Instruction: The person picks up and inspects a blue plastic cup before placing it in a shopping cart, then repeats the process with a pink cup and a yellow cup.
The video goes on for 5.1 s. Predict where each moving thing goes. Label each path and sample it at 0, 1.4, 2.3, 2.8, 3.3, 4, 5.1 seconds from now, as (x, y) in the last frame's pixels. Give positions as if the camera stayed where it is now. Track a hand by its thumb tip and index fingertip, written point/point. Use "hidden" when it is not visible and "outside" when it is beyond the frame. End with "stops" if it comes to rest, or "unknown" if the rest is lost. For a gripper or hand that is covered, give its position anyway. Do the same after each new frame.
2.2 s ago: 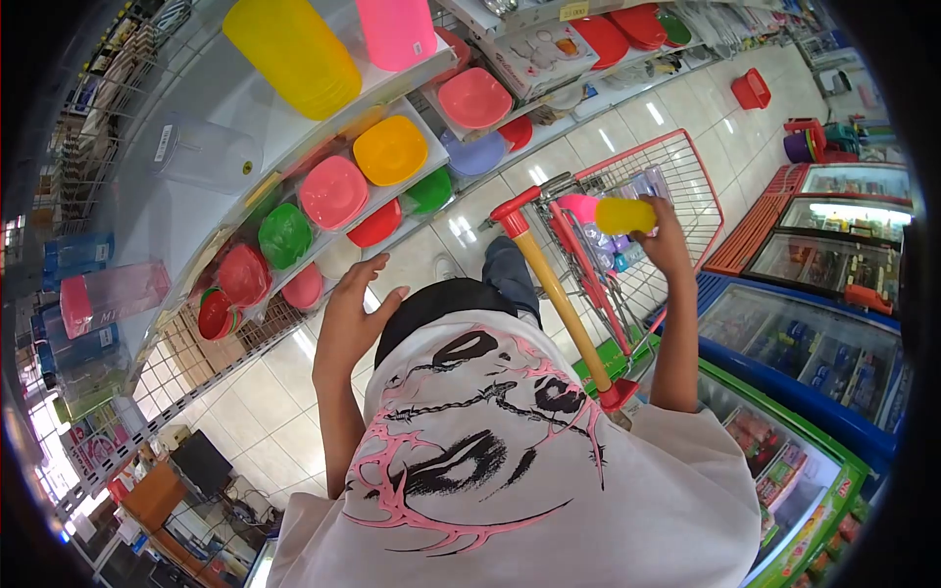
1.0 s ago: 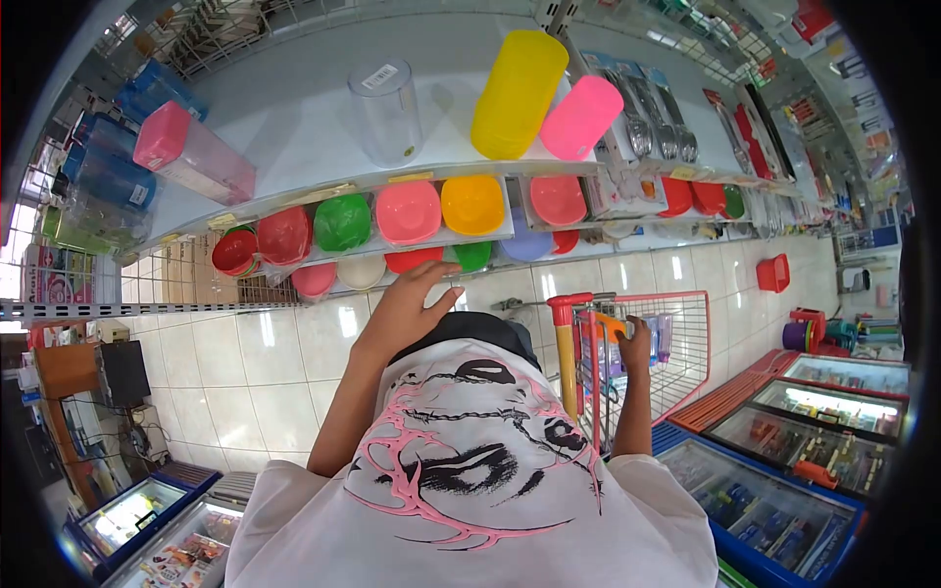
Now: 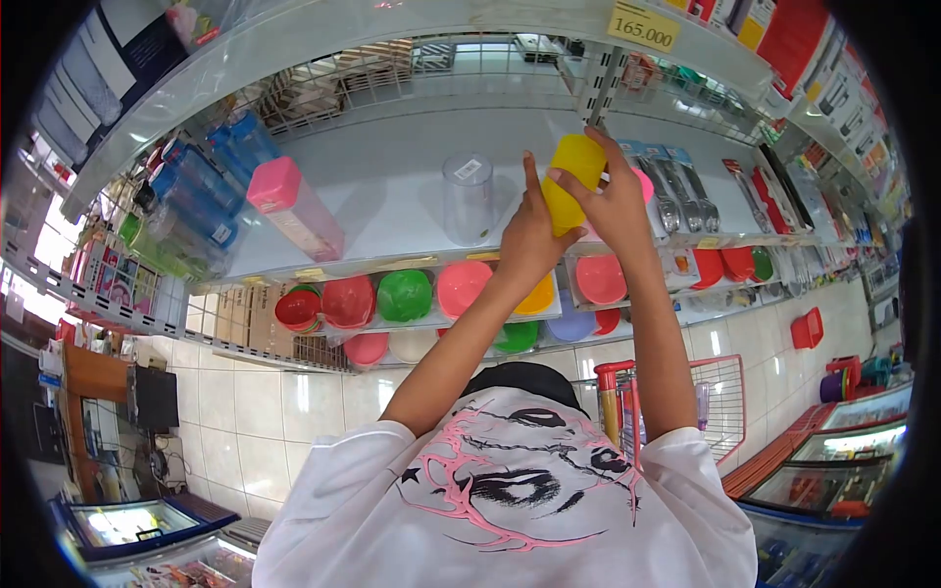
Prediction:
yellow plastic cup: (573, 176) (571, 360) (574, 341) (571, 339) (605, 336) (711, 397) (666, 398)
left hand: (580, 235)/(523, 158) (580, 390)/(579, 319) (558, 364)/(524, 295) (514, 320)/(555, 323) (537, 339)/(555, 323) (464, 391)/(457, 375) (473, 397)/(469, 382)
right hand: (556, 173)/(590, 133) (610, 330)/(573, 321) (626, 359)/(606, 333) (592, 369)/(607, 332) (615, 357)/(626, 320) (699, 406)/(722, 387) (641, 407)/(660, 391)

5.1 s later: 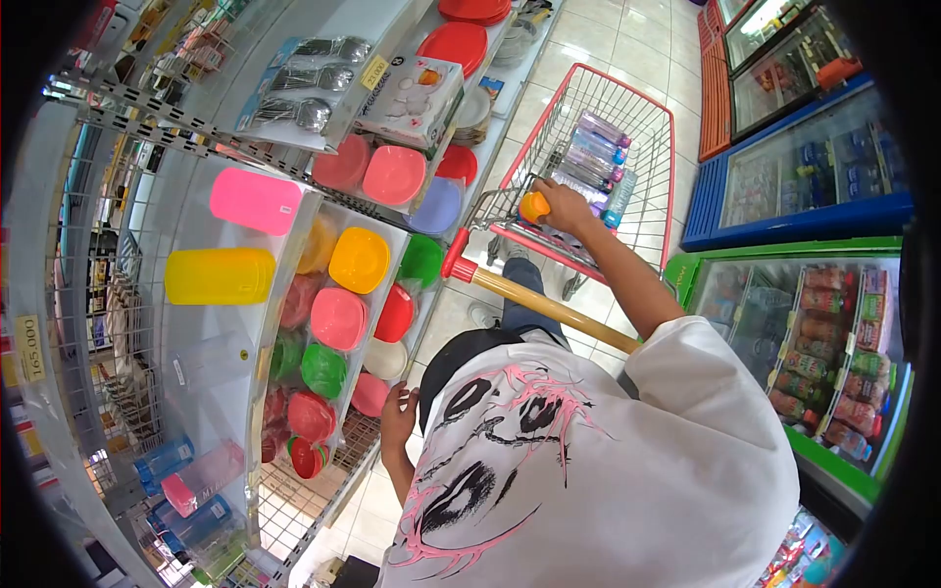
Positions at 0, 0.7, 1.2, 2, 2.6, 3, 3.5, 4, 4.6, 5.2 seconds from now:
yellow plastic cup: (218, 276) (218, 276) (218, 276) (212, 277) (184, 305) (402, 332) (374, 321) (412, 345) (370, 328) (473, 206)
left hand: (415, 391)/(404, 382) (404, 386)/(396, 381) (346, 377)/(346, 366) (263, 284)/(185, 315) (275, 291)/(206, 300) (417, 376)/(333, 334) (372, 370)/(316, 324) (421, 392)/(292, 358) (359, 345)/(308, 316) (373, 349)/(374, 335)
right hand: (538, 222)/(536, 191) (585, 160)/(585, 176) (313, 220)/(303, 178) (195, 305)/(158, 272) (147, 332)/(132, 239) (415, 285)/(400, 295) (407, 321)/(391, 263) (417, 374)/(381, 330) (407, 352)/(390, 308) (499, 222)/(505, 183)

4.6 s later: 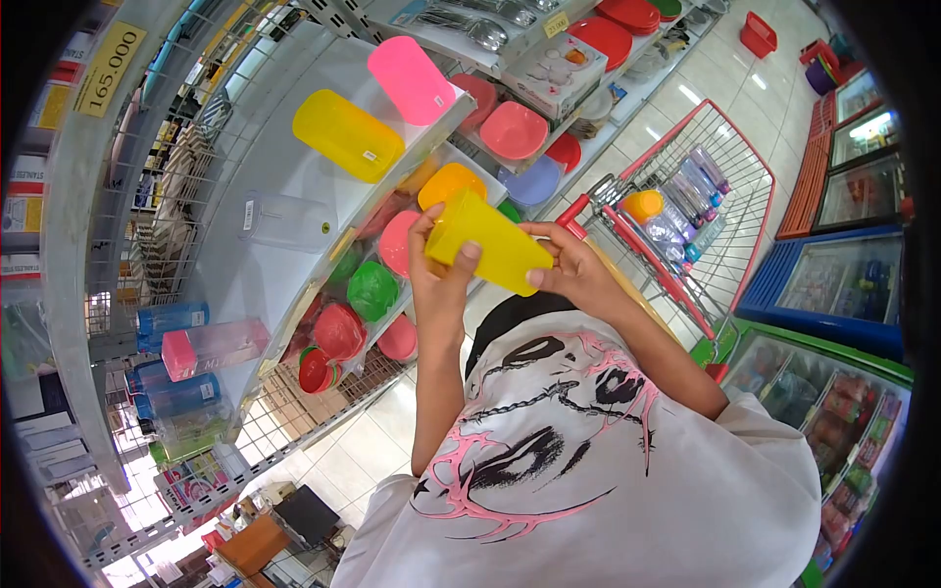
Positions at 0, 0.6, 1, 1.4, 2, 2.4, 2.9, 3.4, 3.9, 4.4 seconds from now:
yellow plastic cup: (490, 243) (619, 173) (667, 199) (643, 201) stops
yellow plastic cup: (347, 135) (347, 135) (347, 135) (347, 135) (347, 135) (347, 135) (347, 135) (338, 122) (320, 90) (552, 95)
left hand: (490, 246)/(435, 204) (477, 268)/(479, 256) (459, 293)/(456, 283) (448, 303)/(443, 292) (450, 300)/(444, 287) (444, 297)/(436, 286) (395, 207)/(343, 178) (391, 155)/(282, 152) (390, 155)/(292, 146) (396, 153)/(336, 139)
right hand: (526, 276)/(517, 231) (644, 194)/(654, 165) (665, 198)/(687, 180) (641, 202)/(664, 181) (630, 208)/(653, 183) (637, 193)/(662, 176) (356, 121)/(349, 55) (303, 135)/(308, 68) (290, 98)/(306, 30) (637, 82)/(593, 71)

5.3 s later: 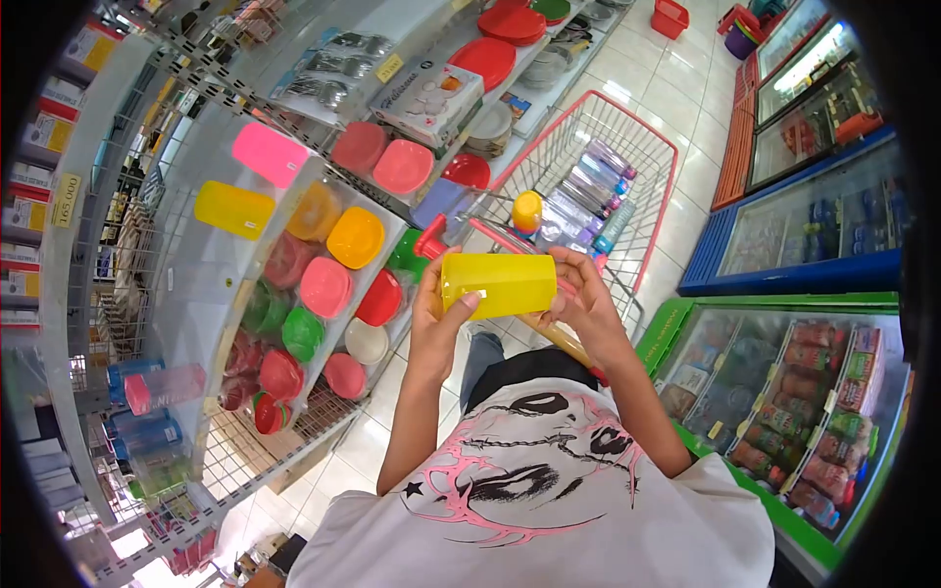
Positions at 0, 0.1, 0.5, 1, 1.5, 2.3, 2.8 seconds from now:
yellow plastic cup: (498, 285) (525, 296) (565, 324) (621, 248) (530, 197) (516, 205) (516, 205)
left hand: (480, 294)/(459, 251) (507, 303)/(490, 265) (538, 327)/(534, 302) (518, 333)/(524, 320) (471, 315)/(467, 300) (415, 250)/(409, 233) (436, 241)/(435, 216)
right hand: (553, 290)/(551, 258) (574, 320)/(580, 262) (601, 358)/(606, 290) (664, 260)/(639, 251) (528, 195)/(550, 165) (551, 232)/(576, 217) (533, 308)/(555, 317)

